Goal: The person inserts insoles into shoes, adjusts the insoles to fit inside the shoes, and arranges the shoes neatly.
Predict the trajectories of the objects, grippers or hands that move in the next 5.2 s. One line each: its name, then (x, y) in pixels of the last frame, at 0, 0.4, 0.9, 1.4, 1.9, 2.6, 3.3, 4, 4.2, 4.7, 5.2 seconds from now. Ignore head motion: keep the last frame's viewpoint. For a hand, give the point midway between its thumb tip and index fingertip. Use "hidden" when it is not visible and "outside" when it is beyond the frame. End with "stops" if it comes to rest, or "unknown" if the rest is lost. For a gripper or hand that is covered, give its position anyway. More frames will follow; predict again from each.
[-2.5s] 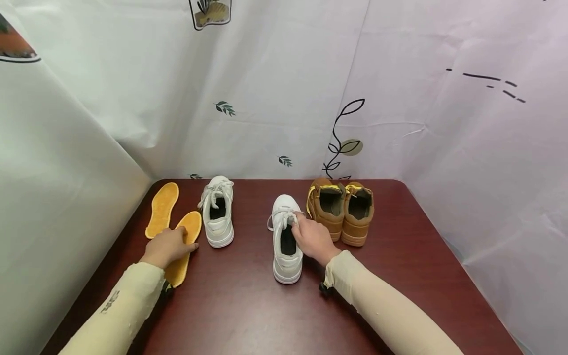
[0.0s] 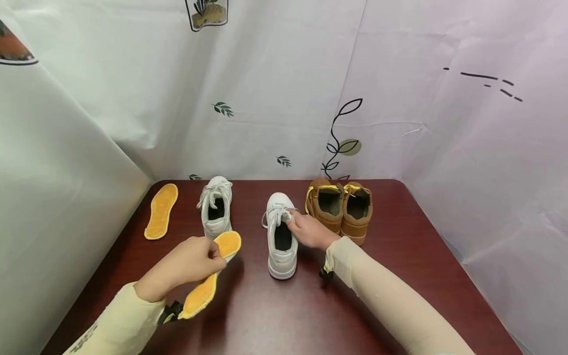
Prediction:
yellow insole: (211, 274) (246, 274) (267, 256) (282, 249) (286, 245) (281, 256) (283, 255) (285, 247) (288, 245) (288, 248) (286, 236)
left hand: (210, 269) (245, 268) (263, 253) (275, 248) (277, 243) (280, 252) (279, 245) (284, 250) (285, 256) (288, 257) (282, 254)

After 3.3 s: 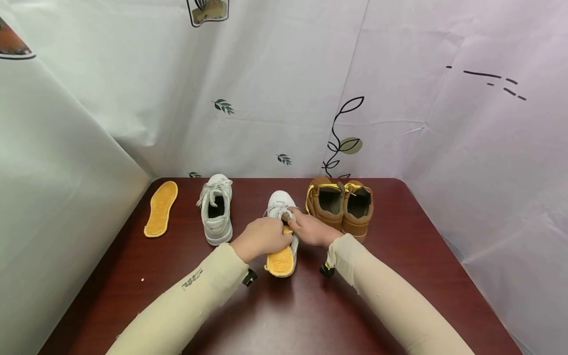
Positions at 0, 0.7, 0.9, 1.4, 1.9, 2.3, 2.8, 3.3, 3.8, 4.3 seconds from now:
yellow insole: (283, 253) (286, 246) (289, 244) (289, 246) (287, 235) stops
left hand: (279, 243) (284, 249) (285, 255) (288, 256) (282, 252) (283, 248) (279, 246) (284, 247) (282, 244) (278, 242)

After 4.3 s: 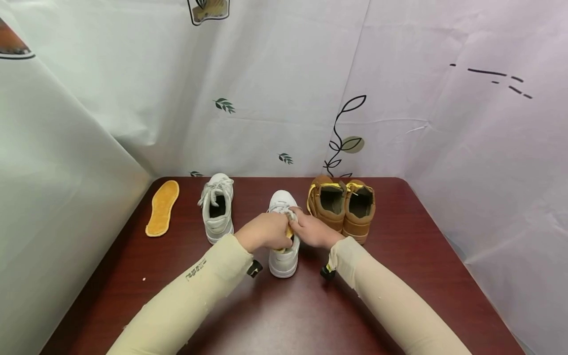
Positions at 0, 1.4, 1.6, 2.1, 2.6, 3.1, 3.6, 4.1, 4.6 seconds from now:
yellow insole: (289, 234) (288, 238) (287, 236) (284, 233) (283, 235) (247, 210) stops
left hand: (280, 242) (283, 250) (284, 250) (280, 250) (277, 247) (263, 226) (260, 233) stops
right hand: (284, 215) (285, 215) (285, 214) (285, 215) (284, 216) (284, 217) (276, 244) (275, 267) (274, 280)

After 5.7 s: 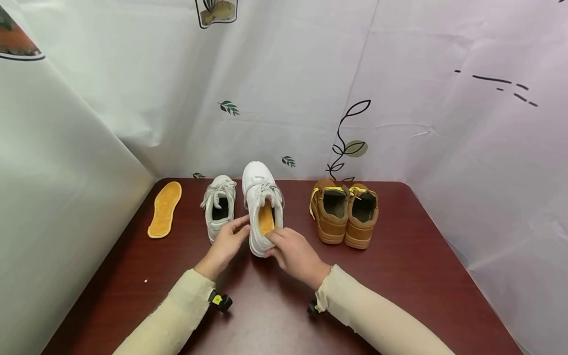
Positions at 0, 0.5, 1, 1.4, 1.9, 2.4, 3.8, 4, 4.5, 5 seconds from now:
left hand: (245, 222) (240, 233) (240, 240) (238, 239) (237, 240) (238, 246) (197, 220) (188, 217) stops
right hand: (259, 250) (251, 240) (248, 241) (243, 236) (241, 235) (255, 229) (222, 231) (218, 232) (210, 229) (209, 233)

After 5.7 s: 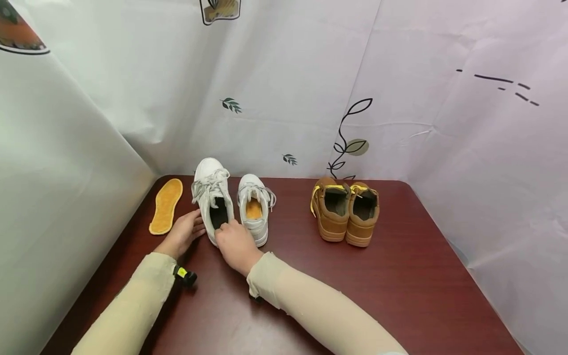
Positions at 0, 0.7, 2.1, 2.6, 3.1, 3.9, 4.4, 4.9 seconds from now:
white sneaker: (214, 200) (209, 204) (290, 211) (293, 222) (292, 228) stops
left hand: (195, 211) (191, 218) (270, 226) (279, 230) stops
right hand: (215, 240) (220, 253) (289, 253) (294, 253) (291, 254) (294, 216) (288, 213) (291, 198)

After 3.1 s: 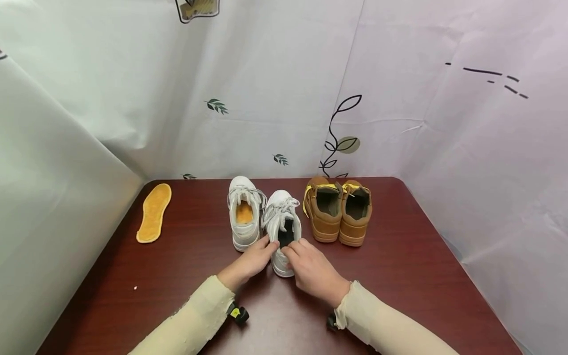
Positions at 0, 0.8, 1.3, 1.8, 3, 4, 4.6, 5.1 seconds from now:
right hand: (283, 259) (285, 219) (279, 216) (281, 201) (284, 204) stops

